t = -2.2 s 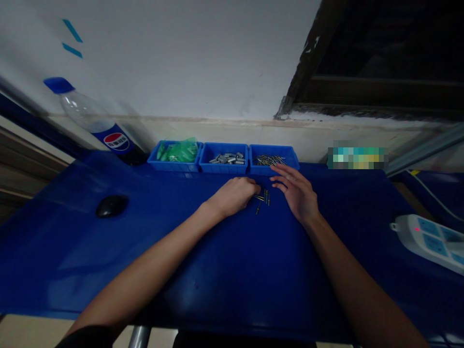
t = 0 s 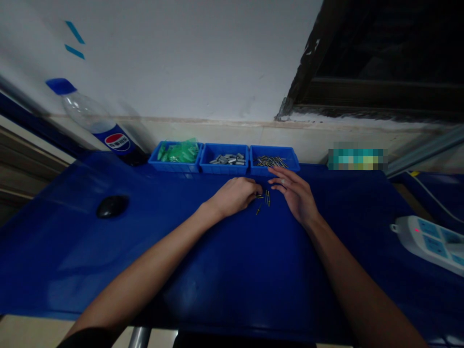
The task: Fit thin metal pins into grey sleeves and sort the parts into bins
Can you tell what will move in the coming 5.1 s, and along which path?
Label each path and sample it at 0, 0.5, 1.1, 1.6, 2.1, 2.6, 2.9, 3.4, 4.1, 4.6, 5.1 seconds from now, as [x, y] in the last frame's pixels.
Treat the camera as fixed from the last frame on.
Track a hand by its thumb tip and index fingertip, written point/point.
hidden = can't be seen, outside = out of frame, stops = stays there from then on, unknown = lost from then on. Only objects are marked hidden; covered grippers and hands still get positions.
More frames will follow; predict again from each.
left hand: [253, 194]/[262, 195] [257, 181]/[262, 179] [258, 186]/[261, 182] [251, 191]/[253, 189] [257, 200]/[263, 201] [252, 193]/[261, 192] [257, 185]/[263, 184] [259, 186]/[256, 189] [252, 200]/[255, 193] [251, 191]/[260, 192] [259, 183]/[260, 184]
right hand: [281, 180]/[276, 169] [275, 182]/[270, 173] [273, 185]/[268, 181] [275, 182]/[271, 182] [279, 180]/[275, 171] [284, 178]/[278, 172] [279, 179]/[274, 173] [274, 186]/[268, 183] [277, 182]/[270, 172] [279, 180]/[272, 172] [269, 186]/[264, 178]

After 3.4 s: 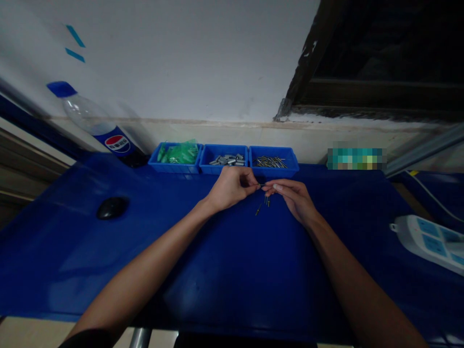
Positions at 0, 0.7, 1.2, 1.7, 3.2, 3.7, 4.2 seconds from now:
left hand: [259, 187]/[256, 189] [252, 201]/[255, 194] [251, 192]/[260, 193] [259, 184]/[259, 185] [270, 210]/[277, 201] [255, 196]/[263, 198] [252, 190]/[258, 185]
right hand: [273, 186]/[267, 183] [276, 183]/[269, 173] [279, 180]/[271, 172] [268, 187]/[263, 178] [292, 170]/[278, 172] stops

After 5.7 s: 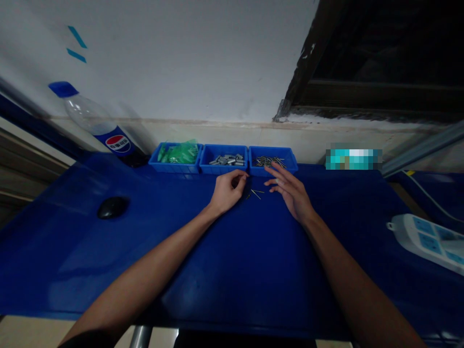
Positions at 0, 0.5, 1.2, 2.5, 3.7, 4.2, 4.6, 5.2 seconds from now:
left hand: [246, 180]/[250, 179] [250, 189]/[258, 184] [252, 184]/[254, 181] [253, 192]/[263, 190] [255, 188]/[256, 178] [258, 189]/[263, 183] [259, 194]/[262, 192] [254, 188]/[261, 185]
right hand: [276, 181]/[272, 164] [279, 178]/[272, 170] [265, 185]/[261, 180] [277, 182]/[274, 166] [266, 186]/[261, 182] [280, 179]/[277, 167] stops

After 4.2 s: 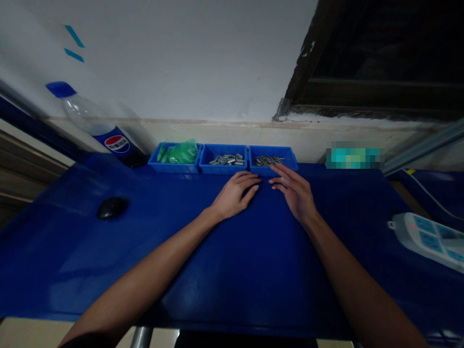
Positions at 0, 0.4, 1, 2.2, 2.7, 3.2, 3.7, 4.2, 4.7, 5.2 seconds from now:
left hand: [258, 189]/[263, 183] [259, 194]/[262, 192] [254, 188]/[260, 184] [255, 184]/[255, 180] [258, 188]/[258, 184] [250, 178]/[251, 182] [239, 190]/[235, 192] [240, 190]/[237, 192] [243, 194]/[241, 196] [246, 195]/[244, 197]
right hand: [280, 179]/[277, 167] [283, 177]/[278, 167] [283, 177]/[277, 169] [261, 193]/[258, 186] [263, 190]/[261, 189] [278, 181]/[276, 166] [273, 181]/[270, 178] [265, 185]/[262, 185] [265, 186]/[261, 187] [262, 190]/[259, 190]

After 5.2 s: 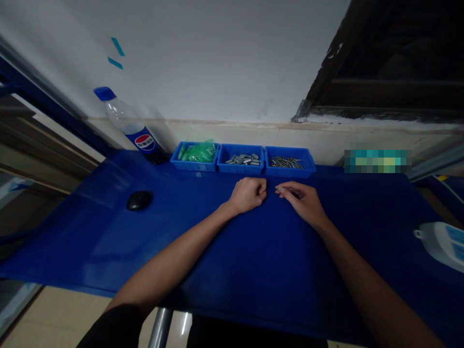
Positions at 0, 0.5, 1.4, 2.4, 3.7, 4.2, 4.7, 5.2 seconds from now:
blue plastic bin: [241, 159] [242, 158] [242, 164] [242, 162] [243, 153] [242, 154] [244, 157] [253, 157]
blue plastic bin: [289, 161] [289, 161] [289, 161] [289, 161] [289, 161] [289, 161] [299, 160] [292, 155]
pile of grey sleeves: [244, 159] [244, 159] [250, 167] [252, 174] [254, 198] stops
left hand: [262, 194]/[260, 196] [236, 169]/[244, 162] [231, 176]/[241, 179] [255, 184]/[250, 177] [253, 181]/[257, 166] [242, 174]/[254, 165] [243, 174]/[256, 164] [273, 183]/[263, 153]
right hand: [279, 190]/[275, 190] [275, 174]/[270, 172] [261, 171]/[262, 152] [265, 178]/[259, 165] [266, 172]/[268, 160] [272, 163]/[271, 149] [288, 176]/[287, 176] [286, 174]/[280, 175]

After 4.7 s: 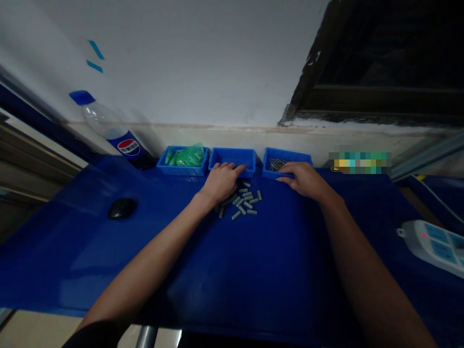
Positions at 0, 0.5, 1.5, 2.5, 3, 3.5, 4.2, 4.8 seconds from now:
blue plastic bin: [287, 163] [277, 159] [219, 165] [229, 179] [249, 174] [259, 172] [285, 156] [277, 165]
pile of thin metal pins: [278, 165] [270, 160] [228, 170] hidden hidden hidden [245, 195] [245, 195]
left hand: [232, 178]/[245, 167] [261, 187]/[251, 156] [220, 181]/[210, 150] [237, 199]/[226, 161] [255, 194]/[238, 146] [264, 190]/[253, 150] [221, 180]/[222, 179] [237, 181]/[230, 164]
right hand: [277, 178]/[276, 179] [273, 177]/[267, 179] [256, 187]/[254, 181] [253, 190]/[247, 184] [254, 190]/[247, 181] unknown

